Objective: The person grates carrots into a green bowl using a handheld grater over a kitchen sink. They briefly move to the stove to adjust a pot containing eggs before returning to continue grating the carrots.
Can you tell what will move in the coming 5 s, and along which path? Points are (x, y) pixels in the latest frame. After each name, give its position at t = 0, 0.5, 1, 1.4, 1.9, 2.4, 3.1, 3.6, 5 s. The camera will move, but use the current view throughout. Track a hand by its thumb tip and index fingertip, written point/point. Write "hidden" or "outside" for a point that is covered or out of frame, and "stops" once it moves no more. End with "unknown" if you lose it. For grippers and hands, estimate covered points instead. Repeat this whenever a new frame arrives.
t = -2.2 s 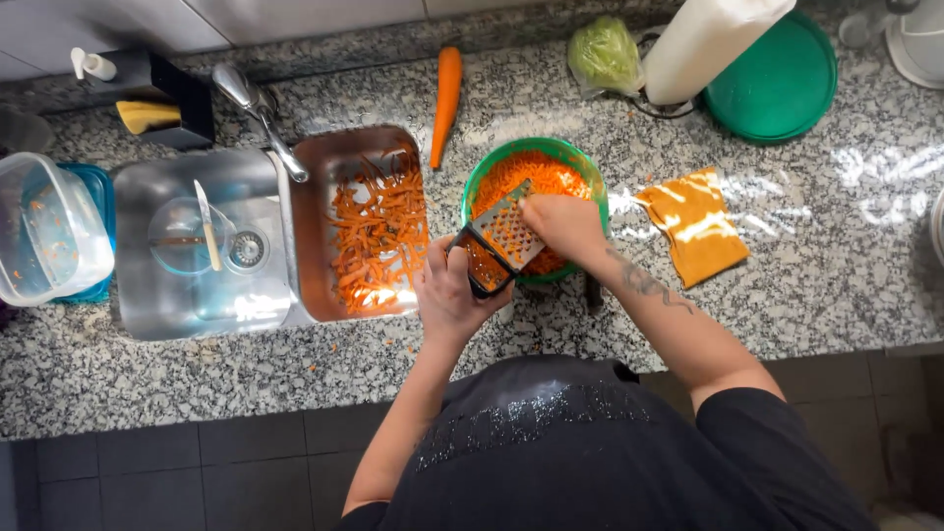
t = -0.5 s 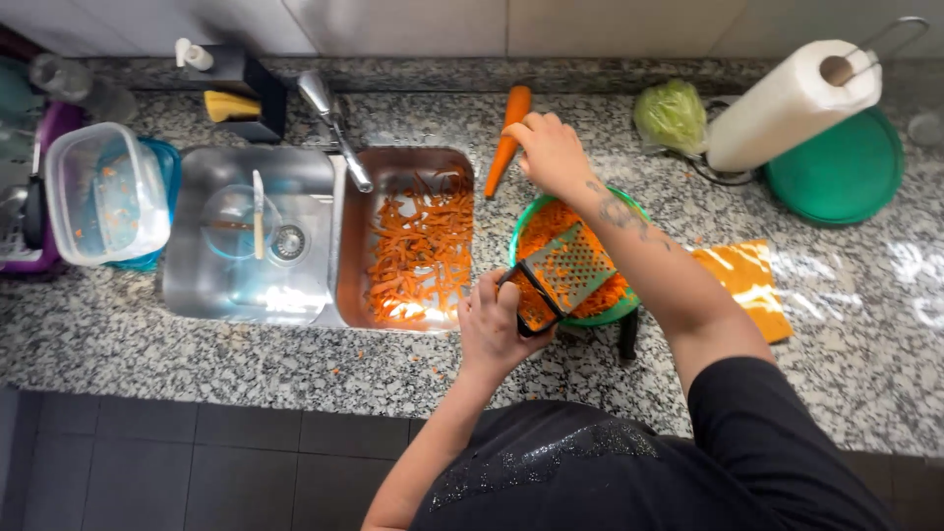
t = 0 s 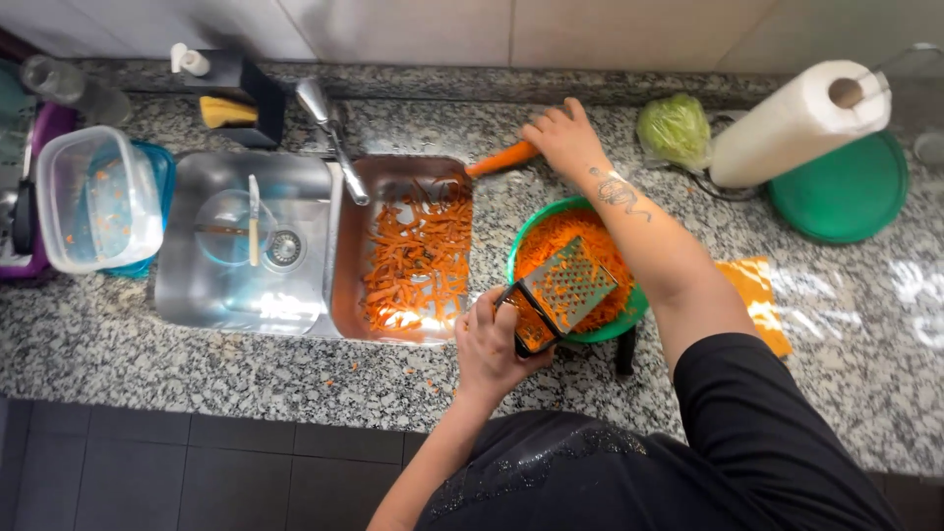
metal box grater with black handle: (558, 294) (549, 291) (550, 287) (580, 241) (533, 264) (545, 272) stops
thick peeled carrot: (510, 156) (555, 155) (696, 167) (712, 361) (712, 396) (699, 366) stops
black-handled knife: (625, 348) (625, 348) (625, 348) (625, 348) (625, 348) (709, 379) (738, 400) (700, 394) (678, 366)
left hand: (550, 347)/(514, 318) (556, 343)/(519, 311) (556, 334)/(518, 302) (606, 319)/(569, 303) (553, 342)/(511, 328) (551, 344)/(520, 315) (544, 338)/(518, 303) (541, 335)/(514, 301) (556, 321)/(531, 295)
right hand: (535, 138)/(533, 135) (527, 163)/(562, 137) (670, 163)/(669, 143) (670, 353)/(677, 331) (648, 360)/(661, 344) (685, 392)/(704, 395) (697, 412)/(717, 400) (702, 402)/(701, 387) (677, 399)/(681, 381)

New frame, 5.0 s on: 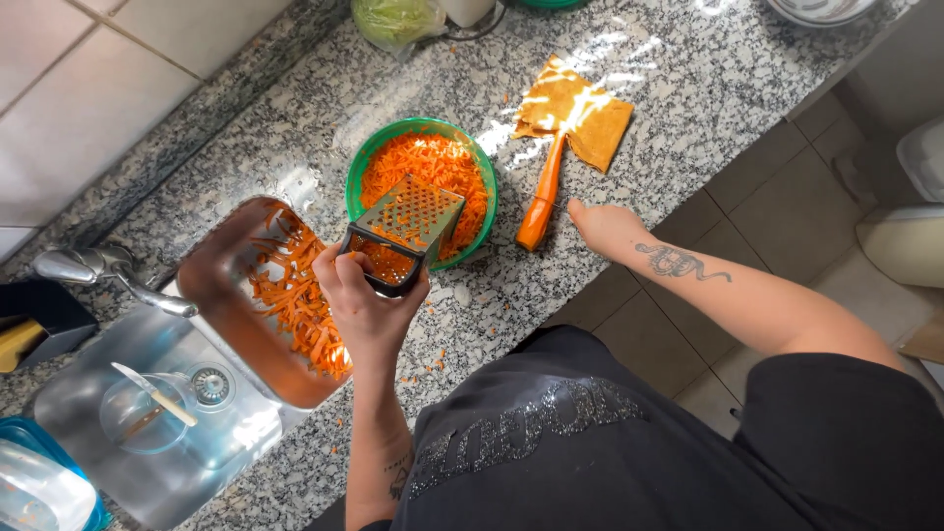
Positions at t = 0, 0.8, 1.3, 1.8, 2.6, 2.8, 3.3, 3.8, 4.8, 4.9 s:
thick peeled carrot: (544, 195) (544, 195) (544, 195) (544, 195) (552, 195) (549, 190) (550, 187) (541, 231) (569, 263) (595, 254)
black-handled knife: (558, 204) (533, 197) (527, 194) (525, 195) (552, 211) (549, 206) (545, 205) (547, 218) (489, 109) (489, 109)
left hand: (416, 271)/(369, 276) (415, 276)/(366, 276) (420, 275)/(371, 276) (419, 304)/(357, 297) (544, 234)/(525, 213) (548, 234)/(525, 211) (545, 228)/(523, 208) (549, 244)/(521, 231) (549, 272)/(527, 246) (600, 262)/(581, 241)
right hand: (584, 224)/(579, 207) (560, 220)/(556, 207) (557, 209)/(549, 197) (542, 215)/(547, 215) (576, 233)/(577, 223) (574, 227)/(573, 219) (568, 220)/(560, 205) (566, 223)/(569, 218) (722, 268)/(726, 251) (772, 272)/(770, 258)

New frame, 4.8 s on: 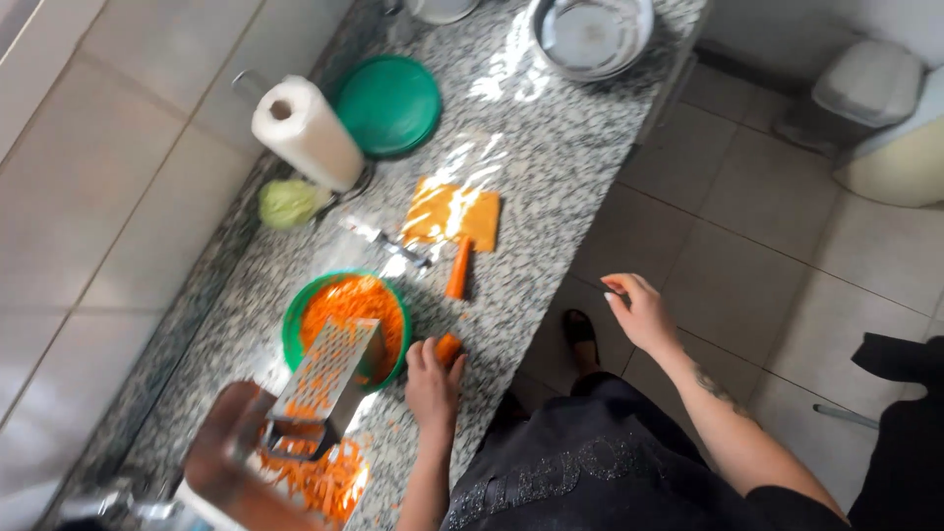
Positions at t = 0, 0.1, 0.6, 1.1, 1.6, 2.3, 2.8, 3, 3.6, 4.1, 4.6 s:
left hand: (461, 357)/(430, 342) (490, 334)/(466, 323) (709, 162)/(697, 165) outside outside outside outside outside outside outside outside
right hand: (609, 296)/(604, 281) (661, 281)/(655, 270) (803, 141)/(796, 136) outside outside outside outside outside outside outside outside

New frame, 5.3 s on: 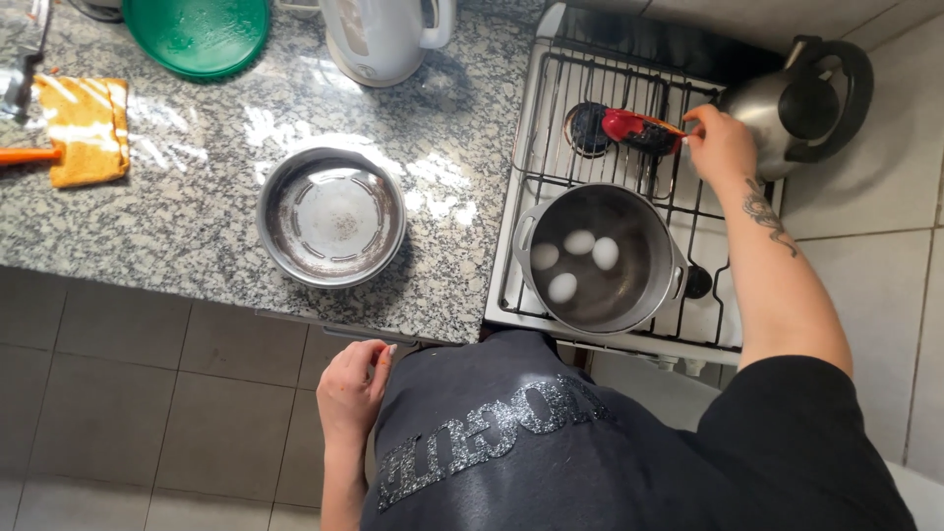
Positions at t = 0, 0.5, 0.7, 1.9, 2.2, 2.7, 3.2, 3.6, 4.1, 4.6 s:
charred red bell pepper piece: (640, 131) (543, 185) (475, 222) hidden hidden hidden hidden hidden hidden hidden
left hand: (386, 349)/(383, 355) (343, 380)/(339, 382) (260, 411)/(255, 413) outside outside outside outside outside outside outside
right hand: (696, 136)/(688, 121) (535, 150)/(526, 142) (367, 224)/(364, 213) outside outside outside outside outside outside outside

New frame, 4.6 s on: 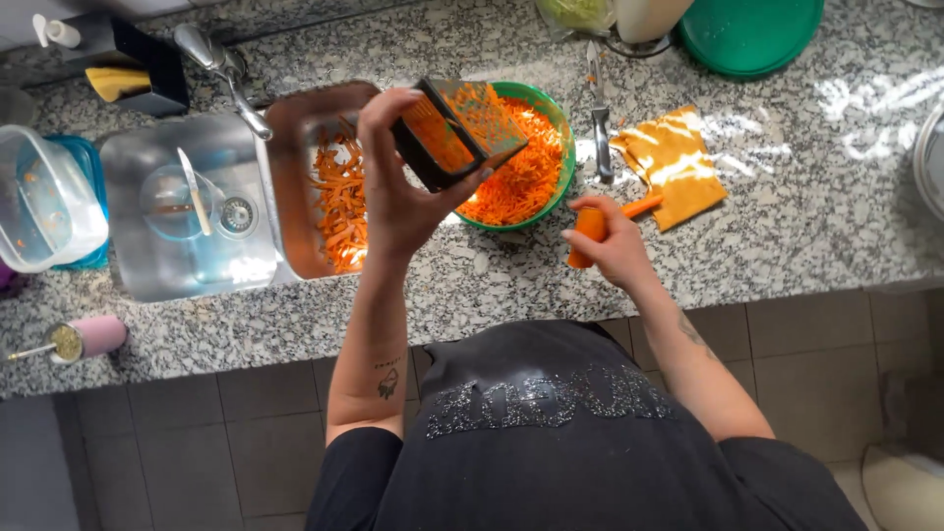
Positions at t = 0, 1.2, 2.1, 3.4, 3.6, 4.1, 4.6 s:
metal box grater with black handle: (457, 130) (481, 219) (474, 228) (475, 233) stops
thick peeled carrot: (587, 236) (495, 155) (492, 151) (486, 156) (469, 168) (465, 162) (482, 163)
left hand: (482, 164)/(416, 104) (487, 247)/(432, 231) (480, 258)/(426, 238) stops
right hand: (564, 232)/(571, 210) (488, 164)/(503, 157) (481, 177)/(501, 170) (481, 181)/(498, 170) (460, 207)/(474, 191) (458, 202)/(470, 191) (475, 193)/(491, 182)

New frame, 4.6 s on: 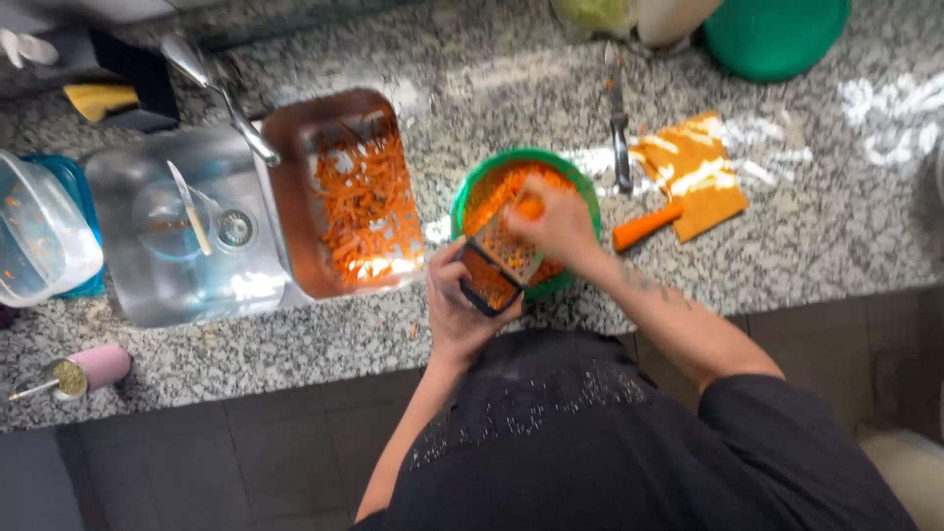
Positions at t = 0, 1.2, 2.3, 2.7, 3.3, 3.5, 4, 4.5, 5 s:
metal box grater with black handle: (500, 260) (494, 231) (491, 236) stops
thick peeled carrot: (528, 209) (526, 194) (525, 189) (511, 208) (501, 204) (505, 192) (512, 196) (526, 200) (519, 198)
left hand: (520, 294)/(467, 280) (515, 274)/(463, 258) (512, 274)/(459, 262) (513, 282)/(461, 263) (511, 278)/(458, 265) (513, 268)/(462, 255) (513, 275)/(461, 262) (514, 280)/(463, 269) (512, 275)/(459, 262)
right hand: (503, 221)/(519, 208) (497, 208)/(517, 191) (502, 189)/(521, 184) (493, 215)/(506, 204) (481, 206)/(494, 197) (481, 200)/(493, 183) (496, 199)/(509, 192) (508, 199)/(526, 196) (502, 200)/(515, 193)

